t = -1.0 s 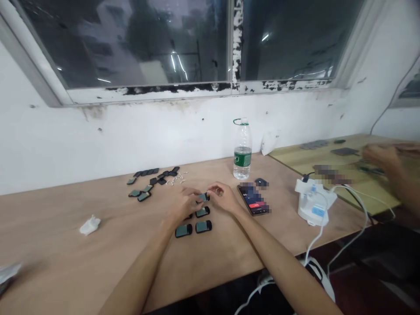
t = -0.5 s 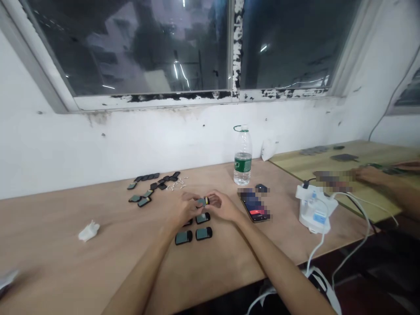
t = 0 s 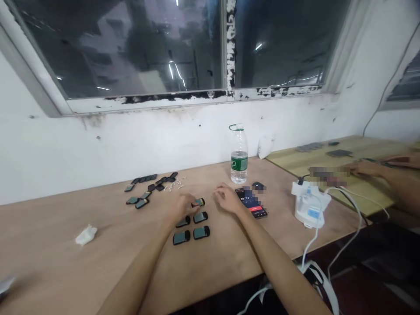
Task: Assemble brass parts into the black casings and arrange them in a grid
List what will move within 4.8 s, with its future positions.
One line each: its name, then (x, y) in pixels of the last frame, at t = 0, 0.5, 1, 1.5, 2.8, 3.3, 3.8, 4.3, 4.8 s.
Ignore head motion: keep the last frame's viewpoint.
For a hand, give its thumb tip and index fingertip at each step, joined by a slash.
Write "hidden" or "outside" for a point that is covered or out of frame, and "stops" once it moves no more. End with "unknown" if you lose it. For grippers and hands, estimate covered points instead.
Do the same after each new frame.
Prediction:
left hand: (199, 207)/(197, 208) (195, 203)/(194, 204) (184, 223)/(184, 225) (186, 221)/(187, 218) (182, 224)/(181, 221) (196, 219)/(198, 219) (200, 223)/(200, 220) (200, 222)/(200, 224) (201, 221)/(200, 219)
right hand: (215, 197)/(210, 197) (218, 204)/(215, 205) (209, 203)/(210, 203) (198, 206)/(200, 206) (219, 205)/(214, 206) (222, 203)/(217, 205) (208, 210)/(206, 207) (204, 213)/(205, 214) (220, 191)/(220, 199)

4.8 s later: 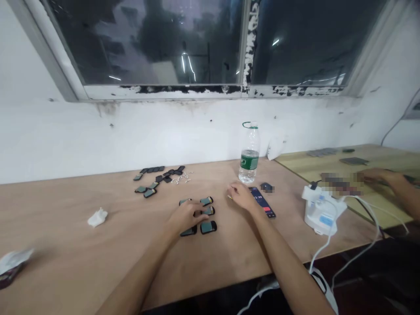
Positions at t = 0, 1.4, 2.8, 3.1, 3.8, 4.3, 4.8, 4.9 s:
black casing with green face: (189, 231) (197, 211) (183, 225) hidden hidden hidden (186, 225) (185, 226)
left hand: (207, 214)/(207, 213) (197, 213)/(202, 211) (194, 225)/(192, 223) (208, 231)/(206, 227) (208, 230)/(208, 229) (200, 211)/(199, 214) (188, 212)/(189, 203) (188, 218)/(191, 208)
right hand: (228, 188)/(228, 195) (203, 204)/(202, 205) (227, 203)/(222, 201) (212, 218)/(212, 216) (209, 221)/(224, 228) (219, 192)/(219, 200) (210, 209)/(207, 200) (209, 221)/(204, 204)

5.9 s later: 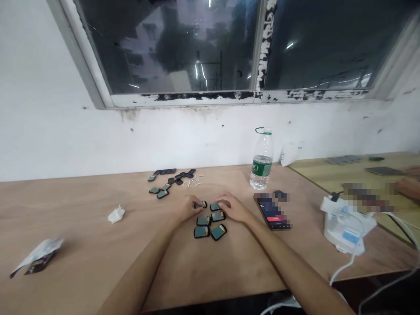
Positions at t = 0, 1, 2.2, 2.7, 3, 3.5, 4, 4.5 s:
left hand: (204, 207)/(203, 207) (209, 210)/(210, 210) (217, 207)/(215, 206) (217, 207)/(218, 205) (220, 208)/(219, 206) (217, 207)/(215, 205) (214, 208)/(214, 207) (217, 207)/(215, 212)
right hand: (220, 203)/(214, 203) (214, 206)/(213, 202) (228, 200)/(225, 201) (221, 203)/(220, 202) (222, 202)/(224, 203) (228, 196)/(227, 196) (228, 202)/(227, 205) (223, 216)/(221, 213)

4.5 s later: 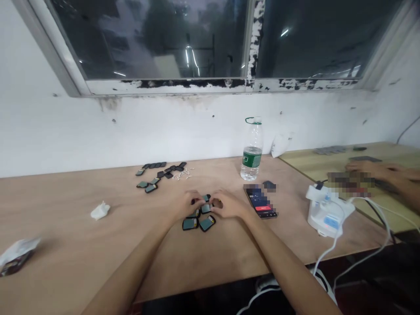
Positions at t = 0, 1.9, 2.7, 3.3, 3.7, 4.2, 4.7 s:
left hand: (205, 200)/(204, 205) (209, 214)/(207, 214) (191, 217)/(193, 217) (188, 215)/(189, 215) (189, 217)/(189, 215) (194, 214)/(195, 211) (193, 214)/(196, 211)
right hand: (212, 209)/(210, 206) (217, 197)/(217, 198) (230, 188)/(227, 188) (234, 190)/(232, 193) (225, 195)/(220, 198) (209, 205)/(205, 204) (201, 210)/(200, 206)

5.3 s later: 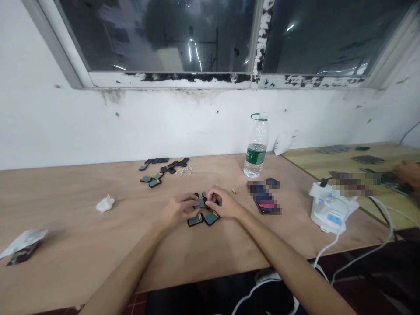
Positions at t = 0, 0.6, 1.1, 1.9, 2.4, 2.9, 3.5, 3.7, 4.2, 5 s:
black casing with green face: (195, 220) (195, 220) (195, 220) (199, 222) (200, 205) (201, 206) (199, 205) (199, 205) (197, 218) (194, 219)
left hand: (198, 207)/(200, 205) (194, 210)/(193, 208) (194, 207)/(193, 207) (198, 228)/(197, 223) (199, 209)/(201, 206) (199, 210)/(201, 209) (199, 208)/(199, 209) (199, 209)/(198, 207) (196, 224)/(194, 218) (206, 222)/(203, 219)
right hand: (206, 203)/(209, 202) (220, 190)/(218, 191) (226, 186)/(223, 187) (215, 196)/(212, 198) (204, 209)/(204, 202) (204, 212)/(207, 204) (203, 210)/(208, 204) (206, 203)/(210, 200) (230, 190)/(229, 191) (224, 209)/(221, 210)

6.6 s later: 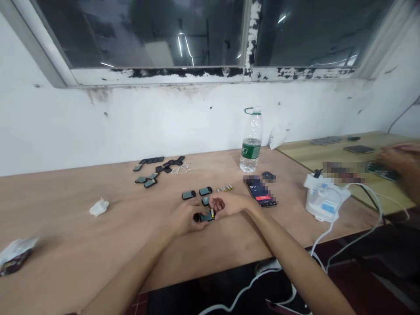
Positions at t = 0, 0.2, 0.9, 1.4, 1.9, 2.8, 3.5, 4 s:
left hand: (206, 221)/(207, 218) (207, 220)/(207, 217) (208, 215)/(207, 211) (195, 201)/(193, 204) (192, 198)/(192, 201) (186, 195)/(185, 192) (196, 199)/(198, 197) unknown
right hand: (216, 222)/(214, 211) (214, 219)/(214, 210) (215, 192)/(215, 192) (219, 192)/(214, 190) (220, 183)/(217, 180) (218, 183)/(219, 183) (203, 190)/(205, 190) (203, 197)/(200, 190)

